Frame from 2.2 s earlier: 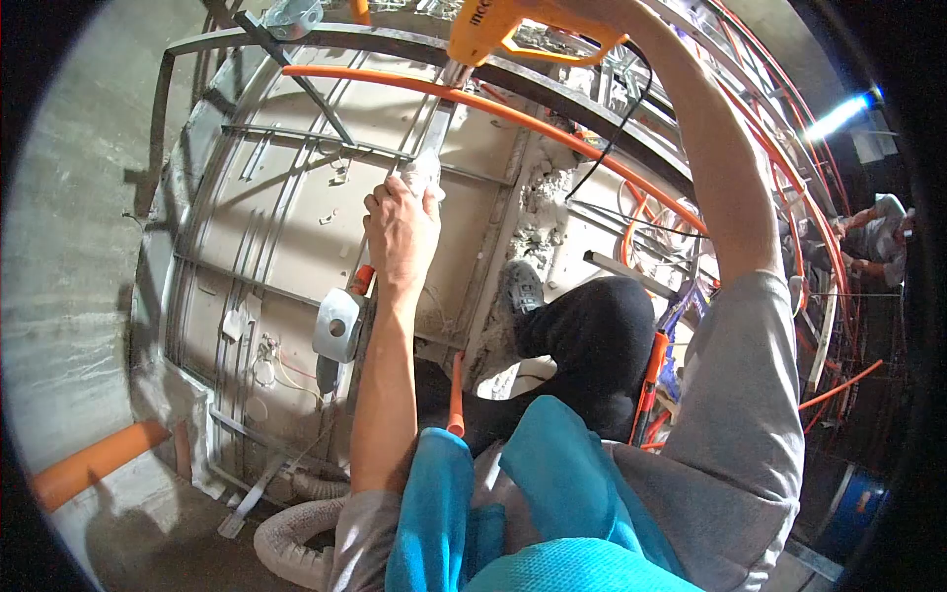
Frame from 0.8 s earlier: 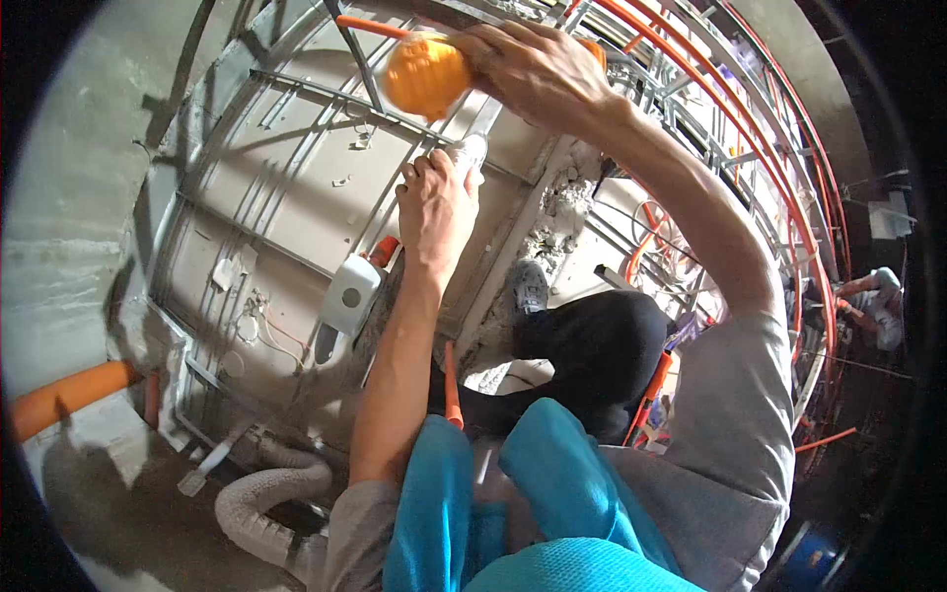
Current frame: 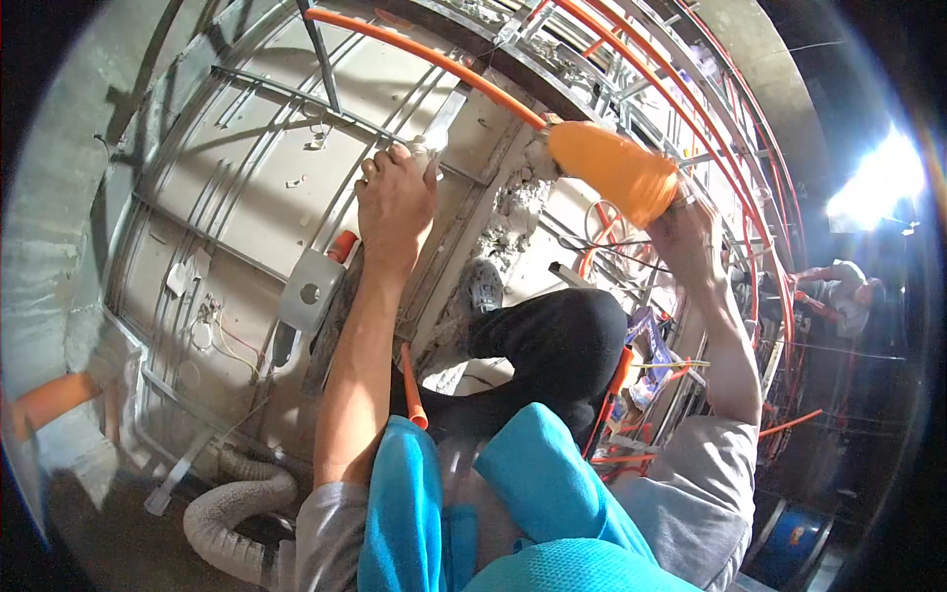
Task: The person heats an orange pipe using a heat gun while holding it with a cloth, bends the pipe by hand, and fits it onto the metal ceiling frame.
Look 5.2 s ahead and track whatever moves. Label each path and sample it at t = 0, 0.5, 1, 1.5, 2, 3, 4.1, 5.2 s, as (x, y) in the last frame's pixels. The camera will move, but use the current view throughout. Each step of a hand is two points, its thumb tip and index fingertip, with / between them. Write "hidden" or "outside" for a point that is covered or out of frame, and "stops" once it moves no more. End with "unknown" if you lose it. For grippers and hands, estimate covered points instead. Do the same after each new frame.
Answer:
yellow-orange heat gun: (618, 170) (608, 53) (585, 41) (490, 4) outside (387, 122) (483, 153) (580, 39)
left hand: (429, 165)/(398, 159) (434, 165)/(400, 161) (432, 164)/(401, 162) (430, 164)/(401, 164) (428, 165)/(398, 162) (433, 199)/(414, 160) (415, 191)/(408, 170) (435, 164)/(401, 160)
right hand: (645, 207)/(653, 172) (637, 71)/(635, 75) (616, 52)/(611, 56) outside outside (415, 160)/(409, 124) (509, 194)/(517, 152) (611, 45)/(608, 41)

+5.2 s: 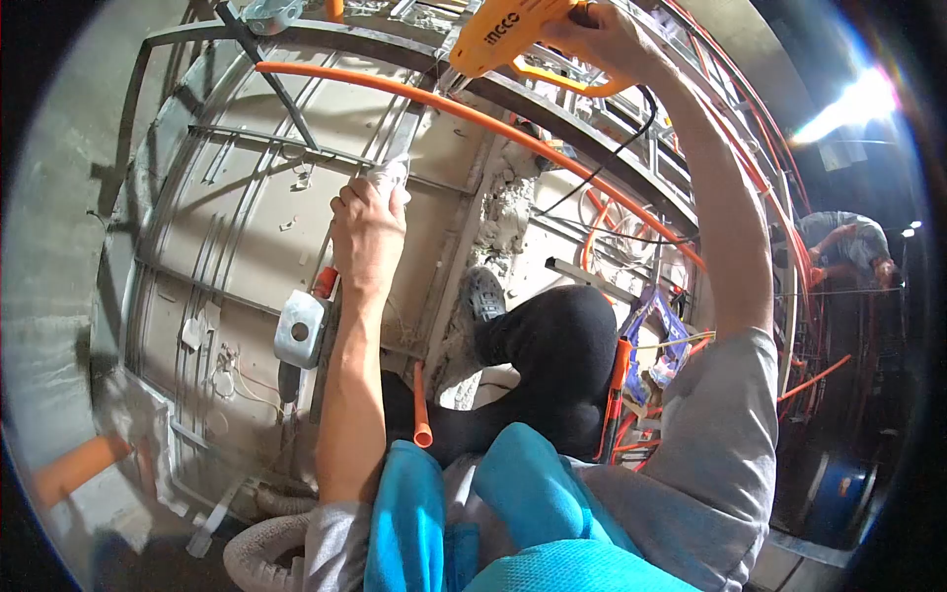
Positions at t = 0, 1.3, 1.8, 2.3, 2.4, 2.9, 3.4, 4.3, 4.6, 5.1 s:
yellow-orange heat gun: (511, 33) (390, 18) (361, 26) (327, 38) (340, 38) (398, 33) (458, 33) (503, 171) (463, 140) (390, 110)
right hand: (541, 30)/(541, 27) outside unknown

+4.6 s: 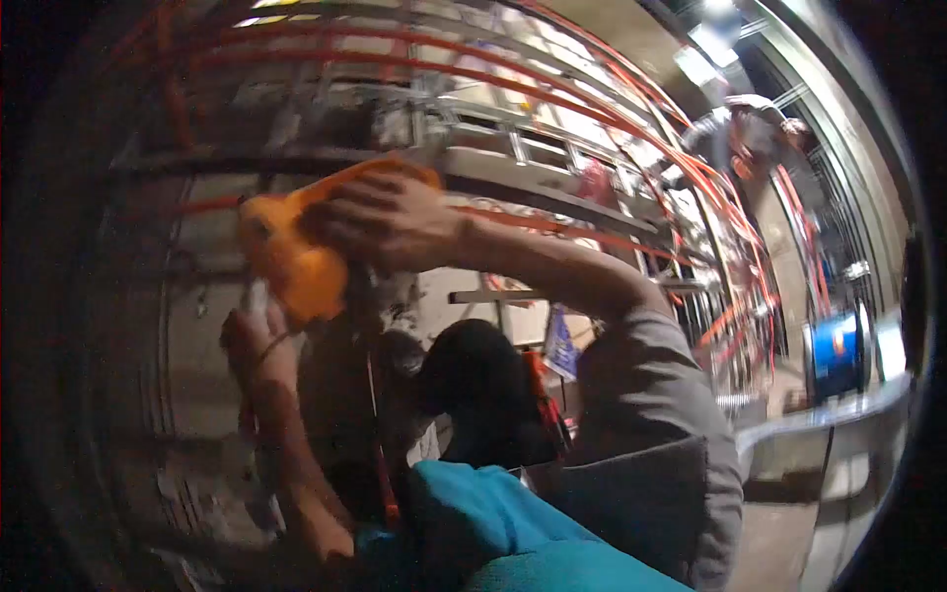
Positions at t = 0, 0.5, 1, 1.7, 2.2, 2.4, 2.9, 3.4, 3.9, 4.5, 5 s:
yellow-orange heat gun: (296, 252) (223, 251) (269, 248) (369, 232) (233, 237) (186, 199) (285, 116) (390, 129) (382, 233) (199, 230) (237, 128)
left hand: (272, 310)/(253, 310) (273, 304)/(234, 305) (273, 313)/(246, 315) (269, 309)/(247, 323) (268, 306)/(244, 323) (269, 307)/(246, 324) (277, 319)/(251, 319) (273, 306)/(250, 319) stops
right hand: (352, 244)/(314, 224) (255, 248)/(226, 223) (301, 240)/(277, 213) (422, 233)/(396, 195) (275, 229)/(248, 192) (220, 202)/(217, 171) (318, 127)/(318, 108) (415, 147)/(429, 128) (430, 240)/(411, 196) (237, 225)/(214, 189) (261, 112)/(277, 96)

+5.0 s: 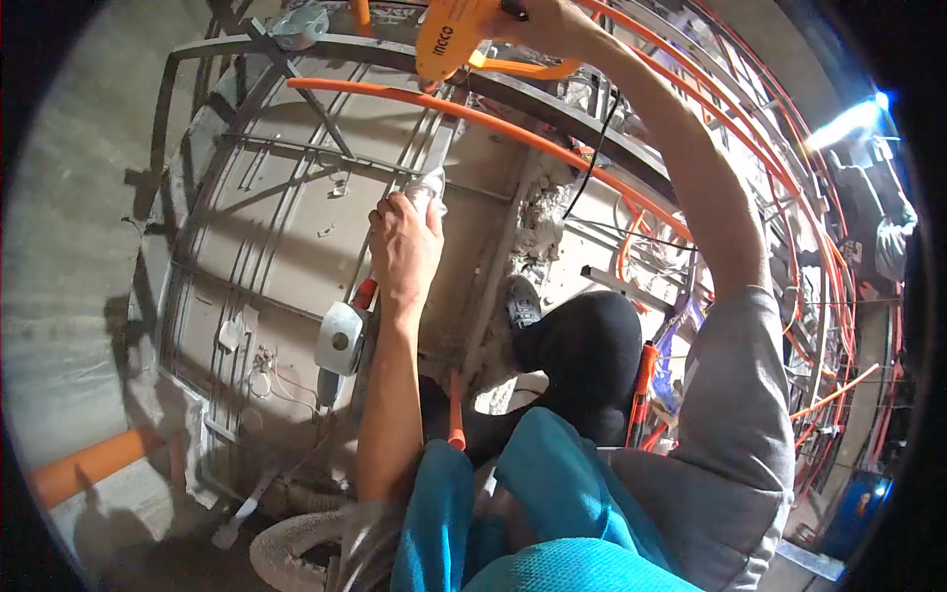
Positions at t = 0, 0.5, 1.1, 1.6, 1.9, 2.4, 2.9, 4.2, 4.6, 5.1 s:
yellow-orange heat gun: (459, 33) (570, 63) (563, 142) (411, 149) (628, 138) (678, 290) (589, 244) (481, 247) stops
long orange pipe: (521, 136) (521, 136) (521, 136) (521, 136) (521, 136) (521, 136) (521, 136) (521, 136) (521, 136) (521, 73)
left hand: (432, 202)/(401, 204) (431, 203)/(399, 206) (432, 202)/(402, 209) (432, 204)/(403, 206) (436, 202)/(402, 209) (426, 211)/(396, 203) (423, 210)/(388, 195) (431, 210)/(403, 201) (438, 200)/(398, 181) (453, 198)/(398, 170)
right hand: (490, 27)/(503, 20) (597, 78)/(604, 69) (601, 175)/(603, 132) (459, 152)/(430, 122) (612, 160)/(614, 141) (705, 323)/(697, 305) (603, 273)/(596, 249) (482, 263)/(483, 258) (488, 264)/(487, 263) (534, 139)/(533, 111)

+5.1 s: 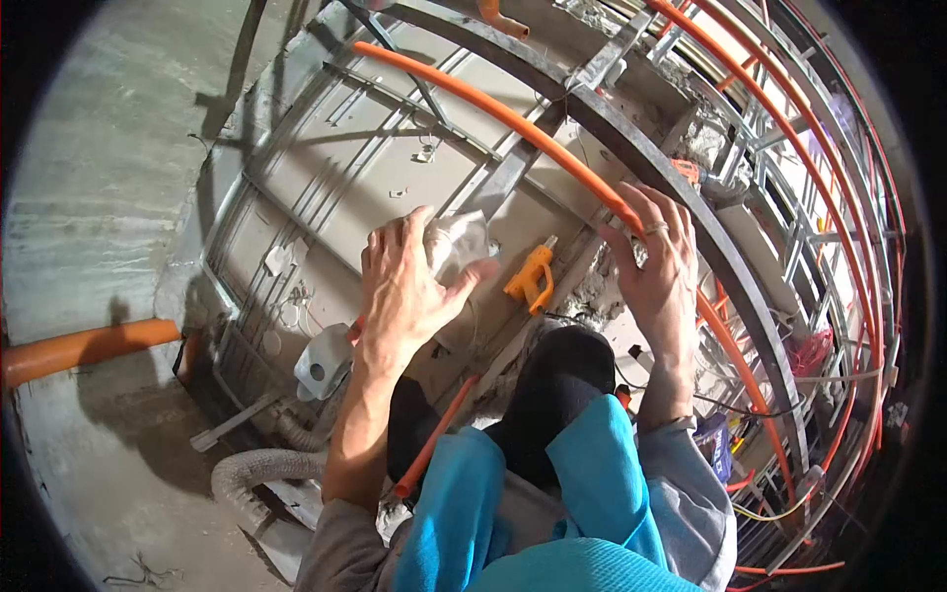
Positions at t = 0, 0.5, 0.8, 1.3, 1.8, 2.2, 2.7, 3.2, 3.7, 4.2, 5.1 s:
long orange pipe: (592, 181) (604, 189) (613, 185) (613, 195) (626, 197) (620, 191) (620, 219) (651, 240) (658, 225) (656, 208) (656, 195)
left hand: (485, 267)/(430, 209) (353, 40)/(370, 42) (359, 25)/(371, 25) (368, 16)/(375, 15) (380, 38)/(368, 8) (371, 28)/outside (372, 26)/outside (385, 13)/outside (407, 6)/outside (413, 9)/outside (401, 2)/outside
right hand: (616, 227)/(630, 188) (676, 272)/(684, 251) (681, 274)/(690, 249) (676, 280)/(682, 259) (680, 276)/(688, 255) (679, 280)/(685, 258) (687, 322)/(696, 294) (699, 334)/(716, 304) (710, 318)/(725, 289) (712, 305)/(726, 277) (719, 296)/(729, 270)

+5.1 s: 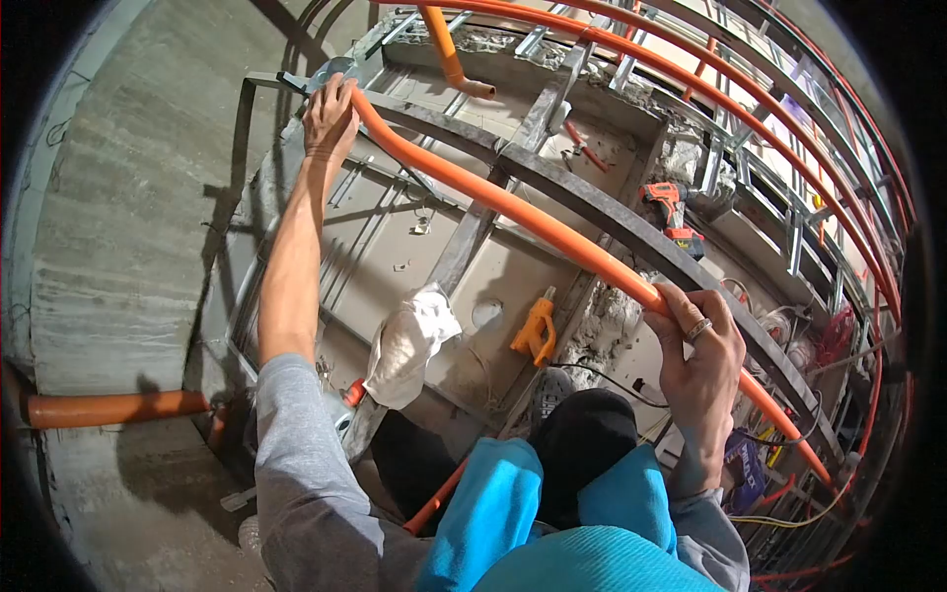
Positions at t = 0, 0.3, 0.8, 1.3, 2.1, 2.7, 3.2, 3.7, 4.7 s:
long orange pipe: (562, 237) (562, 233) (560, 234) (573, 189) (558, 214) (527, 249) (529, 252) (552, 225) (563, 193)
right hand: (662, 316)/(666, 287) (661, 313)/(664, 284) (660, 311)/(665, 281) (683, 285)/(688, 252) (664, 301)/(666, 272) (637, 333)/(641, 298) (635, 325)/(636, 296) (654, 295)/(656, 269) (664, 274)/(663, 241)

